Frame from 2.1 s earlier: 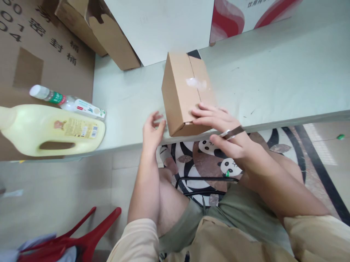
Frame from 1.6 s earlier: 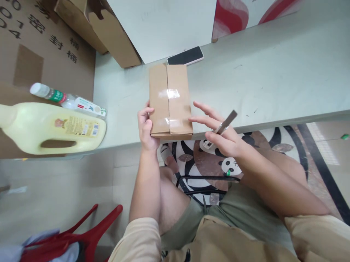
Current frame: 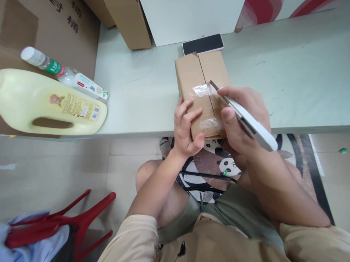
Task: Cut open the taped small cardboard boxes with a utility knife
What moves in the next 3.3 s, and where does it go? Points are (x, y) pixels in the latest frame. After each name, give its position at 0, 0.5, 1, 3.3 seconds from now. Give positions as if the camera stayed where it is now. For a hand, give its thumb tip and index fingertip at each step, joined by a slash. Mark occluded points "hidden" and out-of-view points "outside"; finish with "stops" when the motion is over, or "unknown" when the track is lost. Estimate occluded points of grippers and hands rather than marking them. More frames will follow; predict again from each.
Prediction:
small taped cardboard box: (203, 93) (203, 94) (200, 89) (190, 95)
white utility knife: (247, 120) (260, 133) (293, 136) (253, 74)
left hand: (206, 141)/(203, 111) (201, 136)/(199, 111) (185, 126)/(185, 104) (151, 104)/(151, 96)
right hand: (223, 109)/(214, 98) (228, 115)/(212, 115) outside/(266, 133) (248, 91)/(238, 89)

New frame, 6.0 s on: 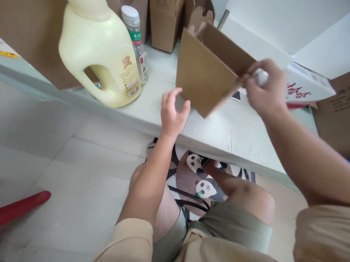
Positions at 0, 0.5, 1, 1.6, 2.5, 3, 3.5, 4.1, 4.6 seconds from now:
white utility knife: (259, 77) (279, 149) (283, 147) (284, 147) (285, 145) (284, 145) (280, 145) (276, 145) (260, 142)
small taped cardboard box: (212, 69) (241, 129) (236, 120) (234, 118) (237, 118) (259, 125) (235, 131) (247, 131) (232, 122)
left hand: (186, 101)/(184, 91) (225, 119)/(221, 119) (240, 124)/(227, 121) (227, 113)/(215, 116) (230, 115)/(219, 116) (221, 120)/(222, 118) (219, 145)/(211, 139) (226, 125)/(224, 115) (204, 108)/(205, 104)
right hand: (216, 72)/(217, 66) (280, 143)/(273, 126) (287, 136)/(283, 135) (285, 140)/(285, 137) (281, 138)/(274, 129) (286, 144)/(274, 121) unknown

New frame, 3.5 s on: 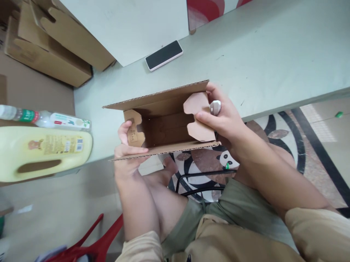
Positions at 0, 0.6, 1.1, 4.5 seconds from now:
small taped cardboard box: (167, 122) (167, 119) (155, 115) (161, 112)
left hand: (149, 156)/(141, 155) (137, 135)/(132, 123) (110, 132)/(112, 124) (172, 144)/(173, 123)

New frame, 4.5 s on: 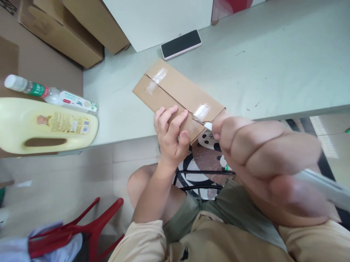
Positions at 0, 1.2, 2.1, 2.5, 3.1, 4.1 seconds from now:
white utility knife: hidden (202, 168) (184, 163) (183, 160) stops
small taped cardboard box: (179, 98) (180, 98) (164, 107) stops
left hand: (185, 134)/(188, 113) (183, 133)/(188, 113) (169, 162)/(178, 151) (183, 162)/(174, 157) (184, 161)/(174, 162) (185, 166)/(178, 158)

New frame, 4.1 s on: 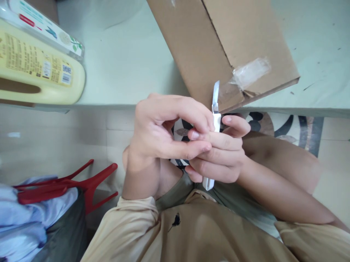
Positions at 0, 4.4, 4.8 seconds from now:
white utility knife: (213, 138) hidden (335, 158)
small taped cardboard box: (224, 44) (242, 24) (249, 13)
left hand: (219, 152)/(209, 138) (216, 105)/(236, 79) (217, 105)/(237, 81)

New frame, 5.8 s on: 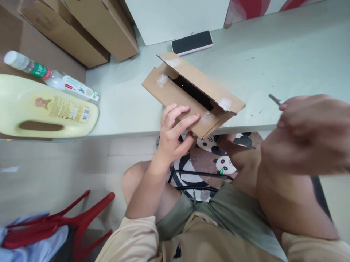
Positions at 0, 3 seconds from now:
white utility knife: (284, 107) (236, 98)
small taped cardboard box: (193, 95) (184, 89)
left hand: (190, 132)/(197, 117) (148, 110)/(139, 98)
right hand: (306, 108)/(291, 131) (226, 89)/(217, 82)

